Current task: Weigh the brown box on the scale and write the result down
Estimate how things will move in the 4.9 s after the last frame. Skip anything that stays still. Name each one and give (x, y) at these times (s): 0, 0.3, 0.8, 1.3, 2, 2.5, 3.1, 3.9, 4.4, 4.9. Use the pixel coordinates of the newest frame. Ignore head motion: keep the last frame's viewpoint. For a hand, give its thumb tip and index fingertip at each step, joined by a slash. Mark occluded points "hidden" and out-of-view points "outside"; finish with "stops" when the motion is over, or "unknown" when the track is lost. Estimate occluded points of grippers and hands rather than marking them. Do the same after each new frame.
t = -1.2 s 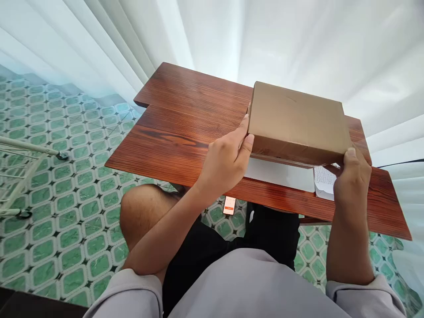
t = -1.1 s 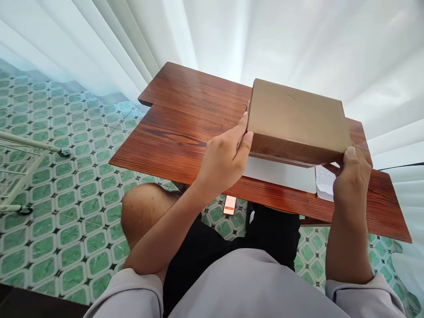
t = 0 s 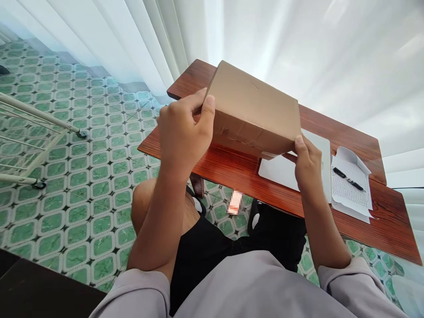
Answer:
brown cardboard box: (253, 110) (239, 115) (232, 118) stops
black pen: (348, 179) (348, 179) (348, 179) (348, 179) (348, 179) (348, 179) (345, 178) (393, 205) (379, 206) (376, 205)
left hand: (215, 94)/(221, 110) (201, 97)/(204, 117) (200, 111)/(194, 109) (198, 114)/(194, 105) (311, 168)/(328, 161) (364, 230)/(368, 229) (349, 226)/(355, 220) (345, 227)/(351, 220) (345, 227)/(348, 221) (347, 227)/(345, 221)
right hand: (300, 135)/(284, 131) (278, 139)/(266, 137) (267, 143)/(260, 134) (264, 145)/(261, 129) (339, 167)/(334, 158) (372, 179)/(371, 171) (349, 182)/(349, 179) (360, 189)/(358, 192) (343, 190)/(349, 200) (342, 189)/(346, 200)

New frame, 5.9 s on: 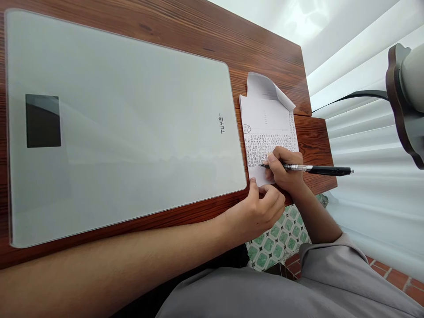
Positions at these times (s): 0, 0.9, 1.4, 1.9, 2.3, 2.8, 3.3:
black pen: (306, 169) (305, 168) (304, 167) (305, 165) (323, 166) (299, 153) (283, 144)
right hand: (267, 155)/(272, 169) (265, 155)/(272, 169) (266, 155)/(272, 169) (266, 155)/(274, 170) (296, 141)/(289, 155) (291, 131)/(296, 127) (282, 140)/(282, 129)

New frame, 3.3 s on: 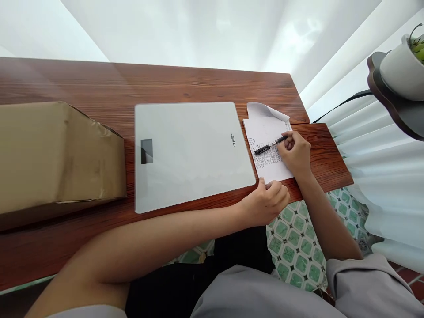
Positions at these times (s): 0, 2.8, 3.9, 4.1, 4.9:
brown cardboard box: (50, 163) (50, 163) (49, 159) (56, 155) (73, 151)

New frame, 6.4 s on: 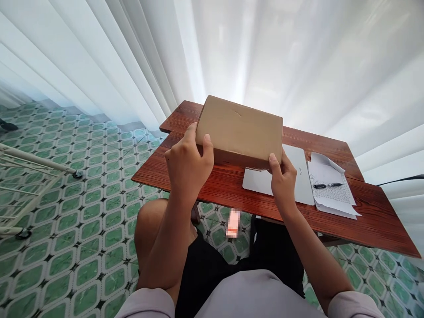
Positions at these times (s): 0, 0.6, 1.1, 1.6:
brown cardboard box: (240, 133) (282, 136) (300, 145) (302, 155)
left hand: (205, 136)/(197, 124) (240, 146)/(241, 129) (261, 155)/(264, 138) (266, 163)/(269, 148)
right hand: (272, 155)/(272, 143) (315, 158)/(311, 147) (332, 166)/(328, 155) (336, 172)/(330, 162)

